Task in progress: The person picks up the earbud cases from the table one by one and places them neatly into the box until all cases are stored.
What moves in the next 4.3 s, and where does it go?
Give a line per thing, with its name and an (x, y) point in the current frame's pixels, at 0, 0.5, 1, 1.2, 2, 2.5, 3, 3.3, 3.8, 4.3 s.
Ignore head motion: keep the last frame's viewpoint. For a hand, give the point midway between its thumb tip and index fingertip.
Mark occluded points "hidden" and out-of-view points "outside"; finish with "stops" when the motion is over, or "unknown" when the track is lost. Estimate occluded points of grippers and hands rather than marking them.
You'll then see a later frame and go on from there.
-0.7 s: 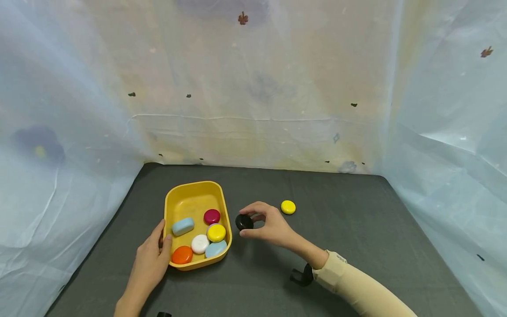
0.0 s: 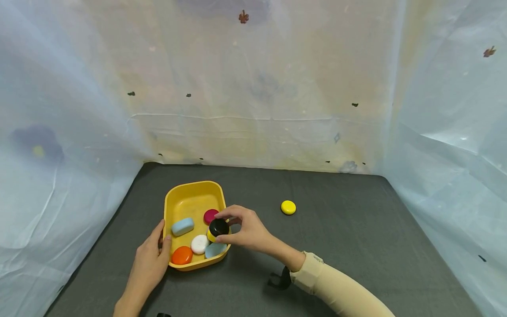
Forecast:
black round earbud case: (219, 228) (195, 255) stops
right hand: (211, 231) (208, 229) (238, 213) (257, 208) (284, 206) (281, 209) stops

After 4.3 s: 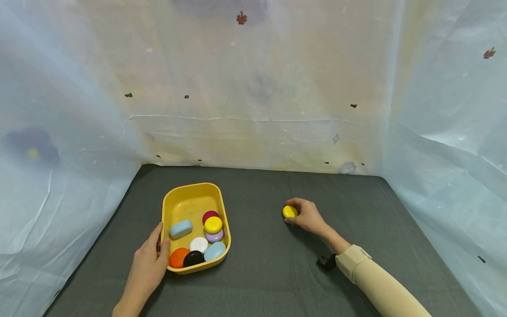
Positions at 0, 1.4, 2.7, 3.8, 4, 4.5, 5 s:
yellow round earbud case: (290, 212) (262, 222) (221, 234) (196, 240) stops
right hand: (283, 213) (254, 223) (213, 236) (205, 240) (205, 240) (207, 239) (221, 230)

